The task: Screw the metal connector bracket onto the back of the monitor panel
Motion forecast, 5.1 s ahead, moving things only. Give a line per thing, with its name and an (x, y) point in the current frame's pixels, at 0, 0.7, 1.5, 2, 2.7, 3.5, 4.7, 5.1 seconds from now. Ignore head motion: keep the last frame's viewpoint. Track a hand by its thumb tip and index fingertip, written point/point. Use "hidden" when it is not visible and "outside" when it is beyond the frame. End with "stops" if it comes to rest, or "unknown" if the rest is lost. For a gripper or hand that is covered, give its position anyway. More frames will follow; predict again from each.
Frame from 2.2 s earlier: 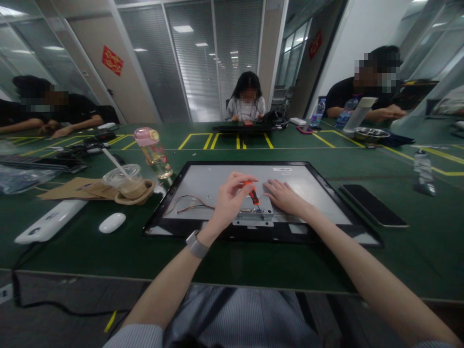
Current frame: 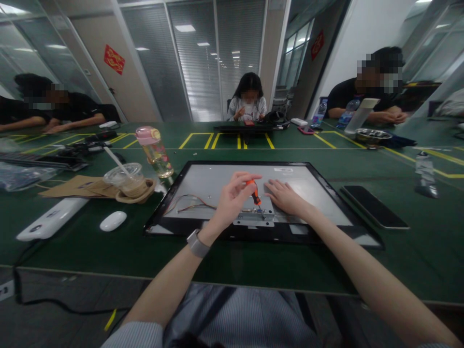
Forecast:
left hand: (254, 183)/(261, 180) (256, 186)/(260, 178) (250, 183)/(261, 174) (250, 182)/(260, 176) (251, 185)/(260, 178) (261, 190)/(258, 186) (250, 180)/(256, 179) (247, 180)/(257, 177)

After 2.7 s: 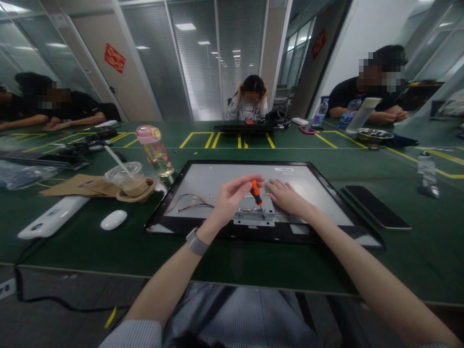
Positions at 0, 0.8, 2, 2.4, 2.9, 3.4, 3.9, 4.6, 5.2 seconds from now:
left hand: (252, 184)/(261, 177) (262, 190)/(259, 186) (250, 180)/(256, 178) stops

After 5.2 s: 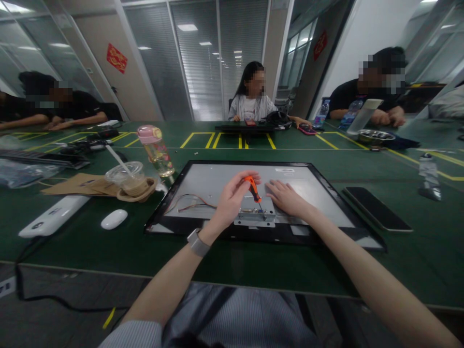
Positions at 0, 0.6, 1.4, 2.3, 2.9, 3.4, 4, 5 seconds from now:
orange and black screwdriver: (255, 194) (258, 196) (255, 193) (251, 195) (253, 197) (250, 196) (233, 192) (237, 192)
left hand: (251, 181)/(259, 175) (258, 186)/(263, 179) (251, 182)/(259, 175) (256, 185)/(255, 184) (252, 186)/(260, 177) (257, 191)/(251, 176) (241, 180)/(237, 174) (236, 172)/(242, 172)

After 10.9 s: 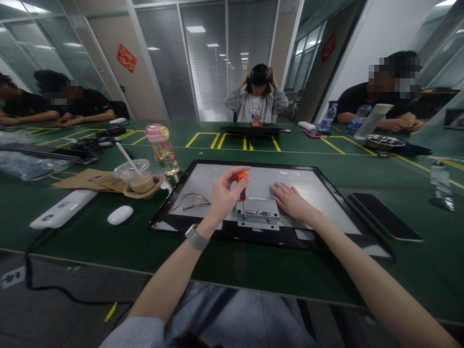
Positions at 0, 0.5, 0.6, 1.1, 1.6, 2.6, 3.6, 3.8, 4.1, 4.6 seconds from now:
left hand: (249, 178)/(249, 170) (247, 177)/(250, 172) (247, 177)/(250, 175) (248, 177)/(248, 172) (250, 178)/(251, 172) (244, 174)/(246, 168) (232, 173)/(245, 170) (243, 175)/(247, 171) (238, 172)/(248, 174) (242, 173)/(247, 174)

